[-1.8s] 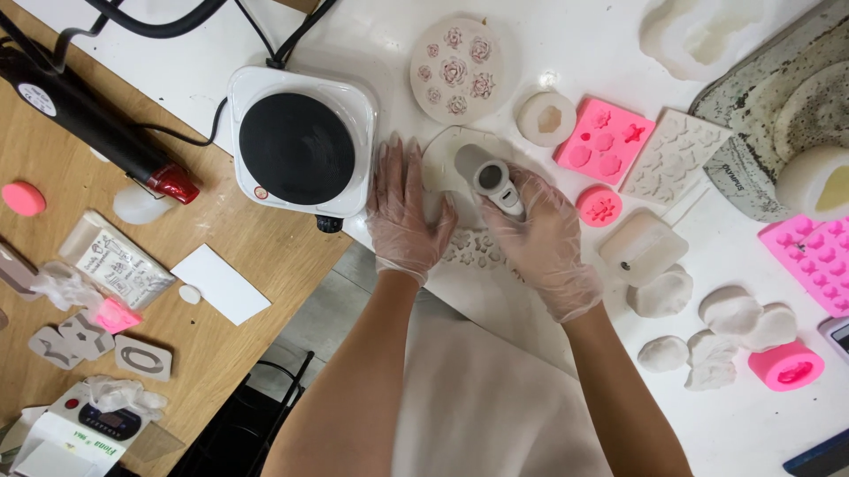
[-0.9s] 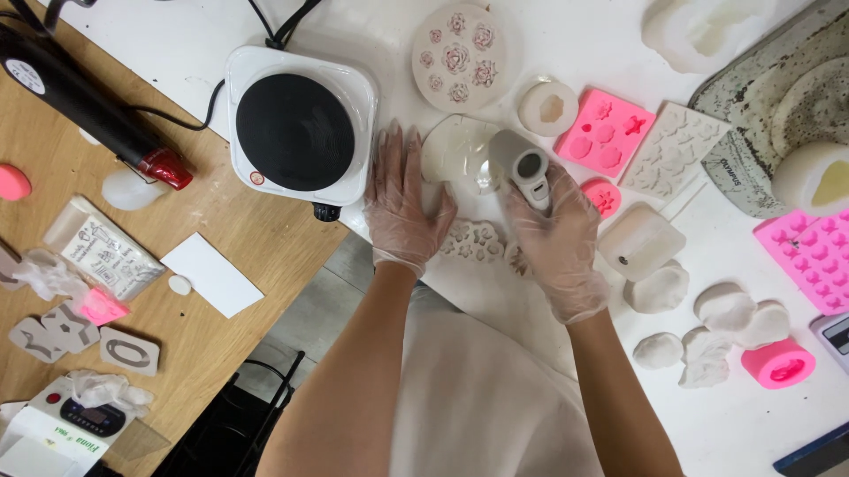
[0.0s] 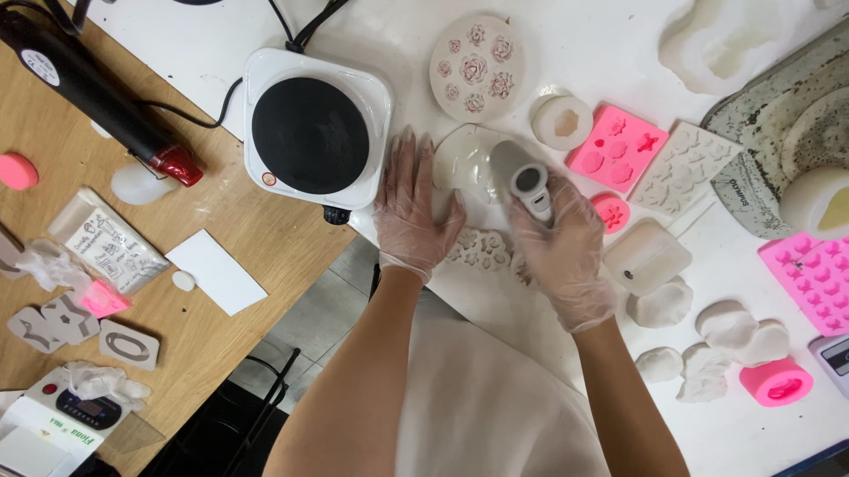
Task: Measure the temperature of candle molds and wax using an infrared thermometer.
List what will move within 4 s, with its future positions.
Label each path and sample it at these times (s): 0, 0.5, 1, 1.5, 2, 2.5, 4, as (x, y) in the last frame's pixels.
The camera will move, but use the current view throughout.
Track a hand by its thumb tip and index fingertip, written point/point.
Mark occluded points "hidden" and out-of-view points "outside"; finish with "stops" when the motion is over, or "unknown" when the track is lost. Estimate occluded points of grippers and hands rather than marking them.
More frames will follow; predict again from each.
white and grey infrared thermometer: (524, 180) (475, 199) (501, 214) (517, 176) (500, 210) (560, 187) (533, 222)
right hand: (501, 198)/(526, 169) (465, 213)/(485, 184) (493, 228)/(510, 201) (502, 196)/(532, 163) (477, 221)/(506, 210) (532, 203)/(559, 187) (519, 238)/(544, 214)

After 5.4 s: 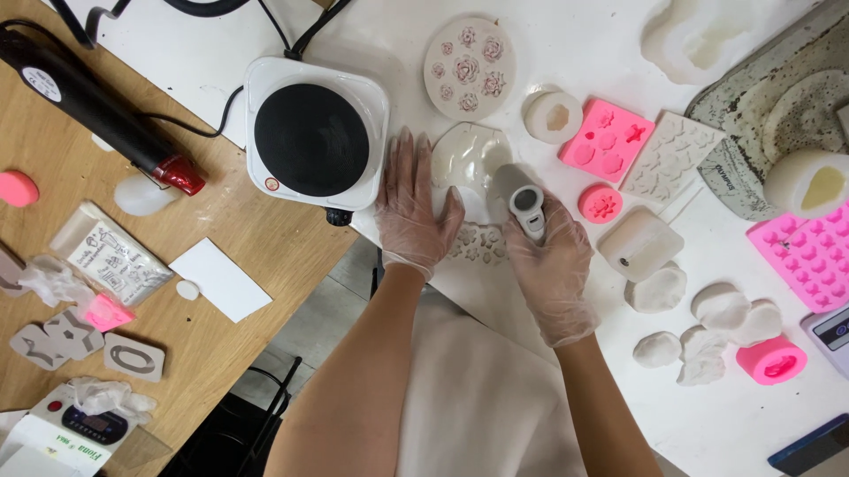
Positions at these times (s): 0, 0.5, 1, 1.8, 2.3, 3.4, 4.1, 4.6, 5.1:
white and grey infrared thermometer: (521, 200) (515, 190) (505, 211) (504, 215) (517, 190) (512, 201) (520, 195) (463, 188) (451, 226)
right hand: (505, 217)/(531, 194) (501, 208)/(527, 184) (494, 227)/(516, 202) (494, 231)/(514, 209) (502, 203)/(525, 183) (495, 215)/(520, 192) (509, 209)/(529, 179) (458, 200)/(479, 175) (445, 234)/(464, 209)

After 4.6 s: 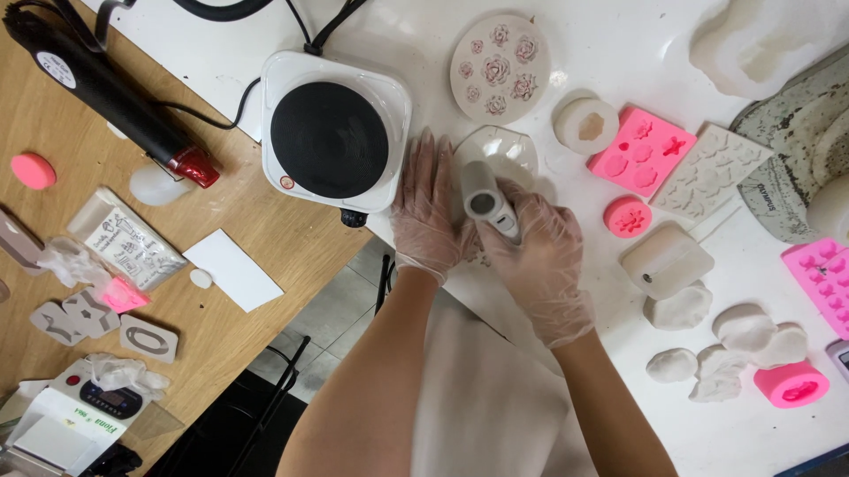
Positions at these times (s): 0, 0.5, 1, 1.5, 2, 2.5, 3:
white and grey infrared thermometer: (484, 201) (469, 240) (501, 197) (496, 197) (511, 221) (564, 194) (599, 247)
left hand: (476, 201)/(447, 145) (476, 198)/(448, 145) (475, 198)/(451, 144) (476, 200)/(449, 146) (476, 198)/(452, 145) (479, 201)/(455, 147) (486, 201)/(463, 153)
right hand: (478, 213)/(502, 189) (462, 247)/(484, 223) (493, 214)/(515, 188) (489, 209)/(514, 185) (504, 237)/(527, 205) (543, 215)/(573, 190) (579, 264)/(592, 238)

